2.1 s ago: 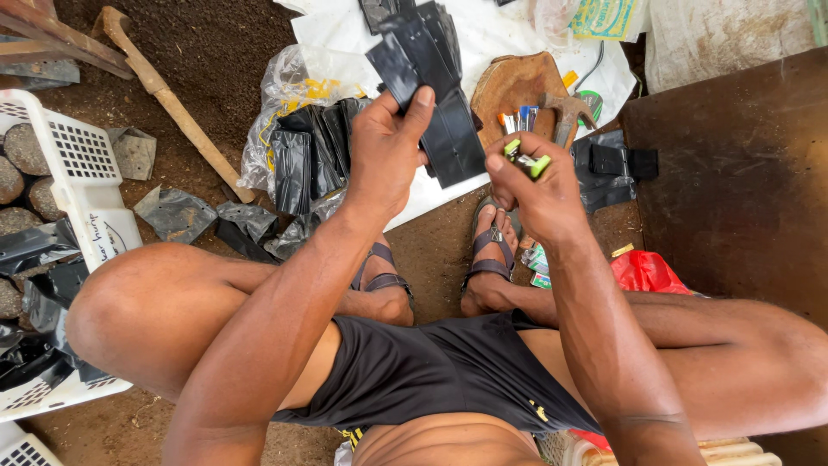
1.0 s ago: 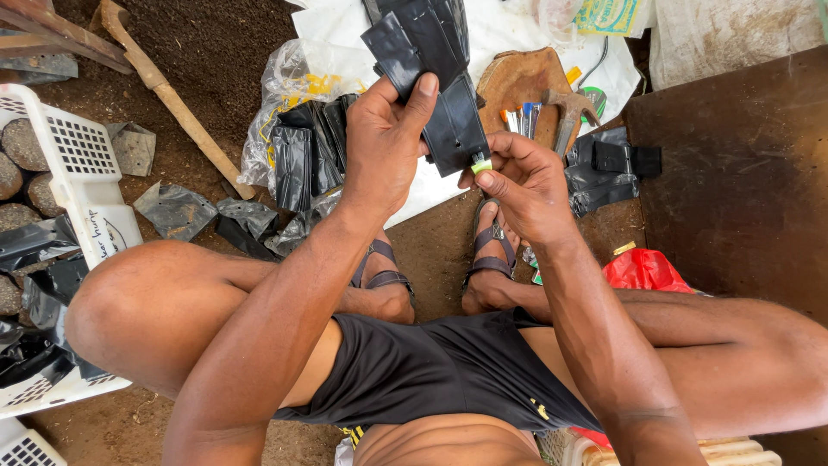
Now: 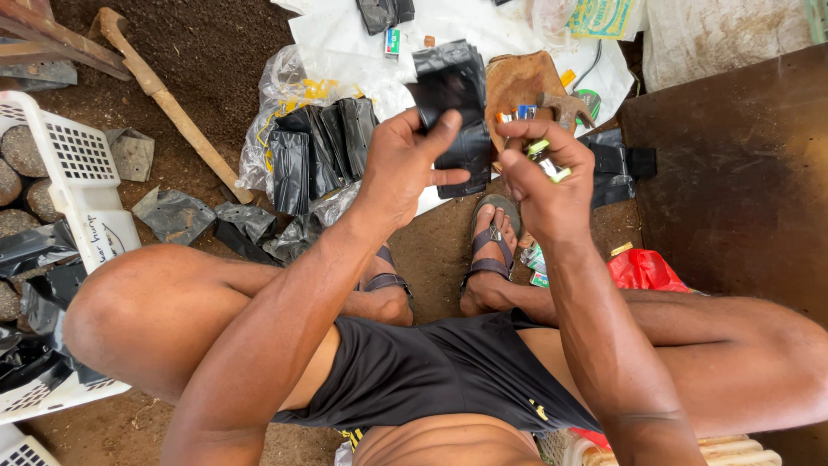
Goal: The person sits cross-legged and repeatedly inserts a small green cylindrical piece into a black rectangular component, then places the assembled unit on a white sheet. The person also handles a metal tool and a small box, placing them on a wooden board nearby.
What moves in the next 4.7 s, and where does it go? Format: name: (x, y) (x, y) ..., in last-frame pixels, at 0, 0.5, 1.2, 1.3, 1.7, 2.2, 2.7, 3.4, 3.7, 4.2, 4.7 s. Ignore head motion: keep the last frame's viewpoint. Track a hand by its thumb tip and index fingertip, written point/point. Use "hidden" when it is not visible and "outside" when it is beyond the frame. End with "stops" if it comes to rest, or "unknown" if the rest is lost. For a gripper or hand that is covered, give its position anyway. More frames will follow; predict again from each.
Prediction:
stack of black plastic bags: (455, 106) (445, 101) (416, 65) (423, 66) (436, 72) (443, 79) (458, 107) (445, 99) stops
small green stapler: (547, 162) (526, 161) (475, 165) (475, 165) (479, 163) (487, 160) (541, 166) (522, 169) (534, 162) (523, 169) (516, 173)
left hand: (453, 116)/(462, 121) (436, 102)/(451, 107) (405, 73)/(421, 78) (414, 78)/(432, 84) (430, 89)/(444, 100) (437, 94)/(452, 101) (461, 157)/(463, 118) (437, 103)/(451, 114) (442, 101)/(453, 106) (437, 100)/(446, 110) (444, 104)/(451, 101)
right hand: (505, 157)/(505, 137) (489, 151)/(491, 160) (475, 183)/(470, 154) (475, 182)/(473, 150) (476, 176)/(472, 146) (482, 167)/(481, 148) (501, 157)/(506, 153) (486, 156)/(489, 160) (492, 140)/(509, 157) (476, 167)/(493, 168) (473, 170)/(484, 163)

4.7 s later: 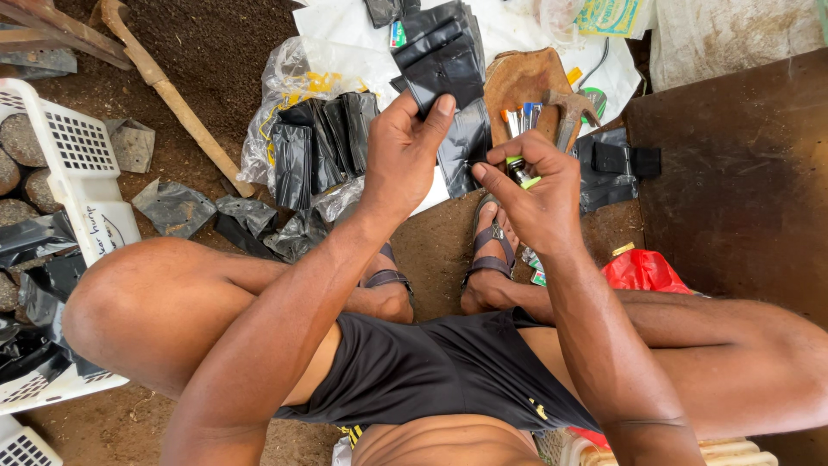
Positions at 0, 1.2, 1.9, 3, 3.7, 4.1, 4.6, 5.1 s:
stack of black plastic bags: (449, 91) (473, 111) (485, 117) (492, 129) (476, 125) (444, 85) (422, 61) (428, 62)
small green stapler: (521, 172) (528, 165) (539, 161) (546, 162) (535, 171) (518, 175) (486, 174) (488, 163)
left hand: (451, 101)/(457, 99) (467, 130)/(469, 127) (478, 166)/(490, 135) (488, 188)/(495, 130) (465, 134)/(478, 138) (432, 97)/(451, 97) (406, 63)/(427, 64) (415, 66)/(438, 55)
right hand: (478, 168)/(489, 162) (491, 183)/(506, 155) (499, 165)/(510, 148) (510, 173)/(512, 146) (492, 184)/(491, 132) (479, 190)/(498, 142) (471, 189)/(478, 157) (487, 173)/(484, 141)

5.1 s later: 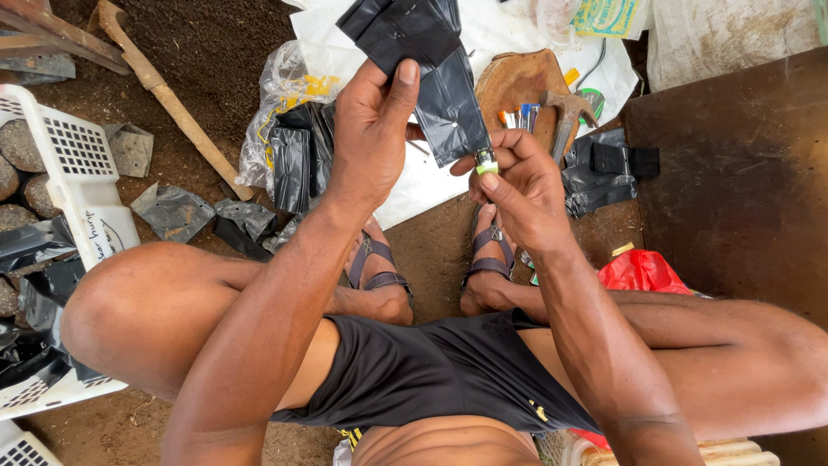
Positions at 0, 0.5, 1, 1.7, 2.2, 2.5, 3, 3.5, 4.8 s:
stack of black plastic bags: (424, 62) (441, 67) (442, 68) (443, 70) (448, 75) (452, 82) (444, 92) (446, 93) (447, 76)
small green stapler: (485, 162) (487, 162) (490, 159) (489, 158) (493, 158) (542, 167) (544, 153) (541, 158) (492, 159)
left hand: (411, 66)/(434, 55) (427, 82)/(447, 66) (428, 83)/(451, 69) (428, 83)/(450, 69) (437, 89)/(454, 73) (440, 97)/(458, 93) (437, 103)/(453, 125) (442, 103)/(452, 118) (440, 93)/(453, 104)
right hand: (485, 172)/(481, 140) (485, 175)/(482, 144) (489, 170)/(485, 143) (488, 169)/(486, 145) (490, 165)/(489, 148) (492, 158)/(496, 161) (482, 158)/(501, 148) (498, 145)/(501, 151) (489, 173)/(483, 145)

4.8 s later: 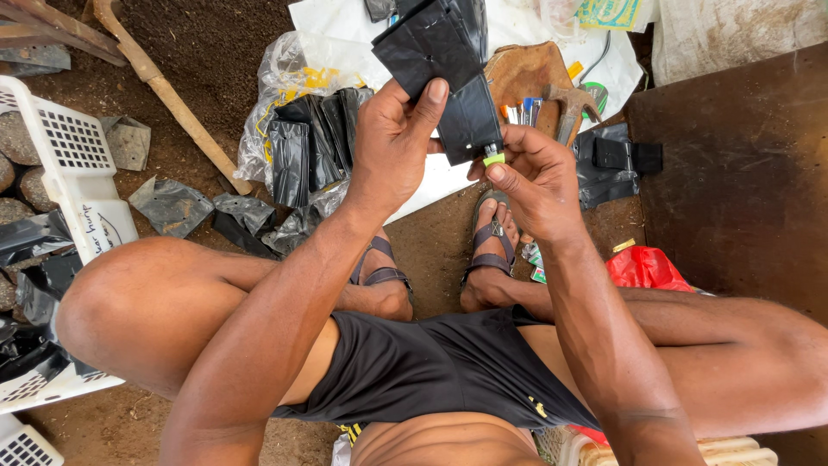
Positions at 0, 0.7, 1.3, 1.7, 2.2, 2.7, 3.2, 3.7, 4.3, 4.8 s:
stack of black plastic bags: (448, 70) (453, 82) (443, 86) (449, 87) (417, 60) (436, 68) (441, 71) (450, 86) stops
small green stapler: (493, 155) (543, 163) (532, 159) (549, 157) (482, 159) (485, 160) (488, 157) (545, 162) (531, 156) (543, 153)
left hand: (441, 88)/(454, 98) (458, 104)/(461, 105) (434, 89)/(449, 116) (446, 94)/(453, 103) (406, 61)/(423, 78) (429, 74)/(444, 84) (437, 79)/(449, 91) (463, 139)/(454, 98) (441, 93)/(447, 114) (448, 99)/(451, 103)
right hand: (490, 170)/(484, 141) (497, 153)/(499, 155) (488, 151)/(497, 155) (503, 148)/(507, 159) (480, 174)/(471, 149) (483, 176)/(476, 141) (484, 170)/(480, 145) (500, 153)/(501, 150) (488, 149)/(494, 156) (499, 149)/(499, 156)

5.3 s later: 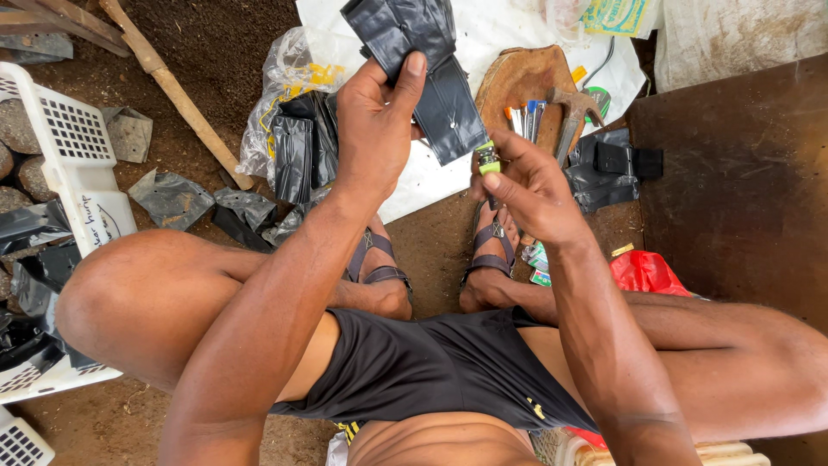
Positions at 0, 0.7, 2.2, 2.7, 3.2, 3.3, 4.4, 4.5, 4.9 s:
stack of black plastic bags: (424, 62) (445, 69) (451, 94) (446, 76) (444, 68) (453, 71) (461, 87) (465, 97) (450, 89)
small green stapler: (488, 158) (490, 161) (535, 160) (527, 157) (489, 161) (493, 160) (542, 168) (557, 163) (530, 161)
left hand: (418, 61)/(429, 78) (445, 79)/(452, 89) (451, 95)/(458, 118) (447, 88)/(455, 98) (445, 79)/(455, 87) (450, 85)/(459, 87) (466, 110)/(468, 100) (468, 151)/(470, 114) (446, 96)/(461, 110)
right hand: (486, 180)/(475, 141) (487, 175)/(483, 145) (496, 151)/(503, 154) (501, 163)/(497, 151) (486, 175)/(483, 143) (489, 174)/(486, 143) (497, 159)/(503, 156) (515, 153)/(517, 148) (483, 156)/(501, 152)

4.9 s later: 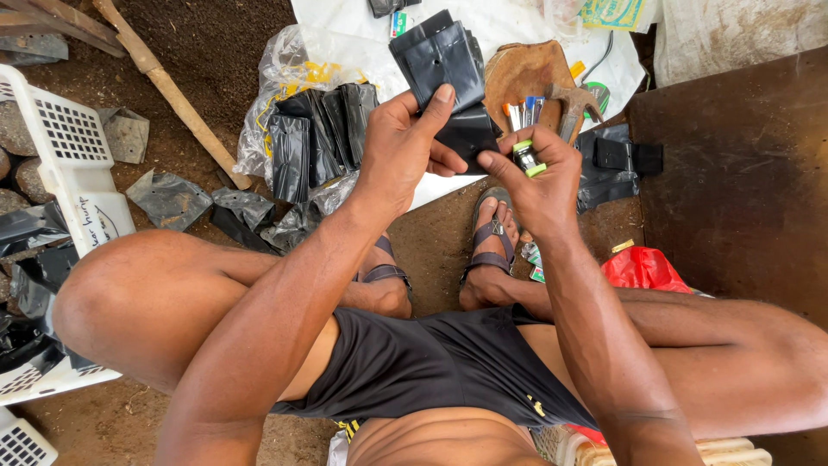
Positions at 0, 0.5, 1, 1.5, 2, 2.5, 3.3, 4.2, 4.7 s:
stack of black plastic bags: (448, 85) (456, 89) (424, 59) (442, 67) (448, 70) (454, 83) (453, 84) (436, 59) (451, 67)
small green stapler: (528, 158) (543, 156) (486, 157) (486, 162) (487, 160) (540, 167) (540, 160) (489, 153) (489, 164)
left hand: (443, 93)/(458, 107) (455, 95)/(457, 100) (419, 61)/(432, 76) (442, 78)/(451, 83) (446, 81)/(457, 84) (462, 126)/(460, 95) (457, 97)/(460, 101) (437, 70)/(450, 76) (450, 92)/(463, 86)
right hand: (482, 153)/(499, 149) (507, 146)/(509, 158) (480, 180)/(479, 139) (480, 178)/(480, 142) (481, 175)/(482, 146) (497, 162)/(504, 160) (504, 139)/(510, 149) (482, 180)/(489, 124) (478, 180)/(481, 139)

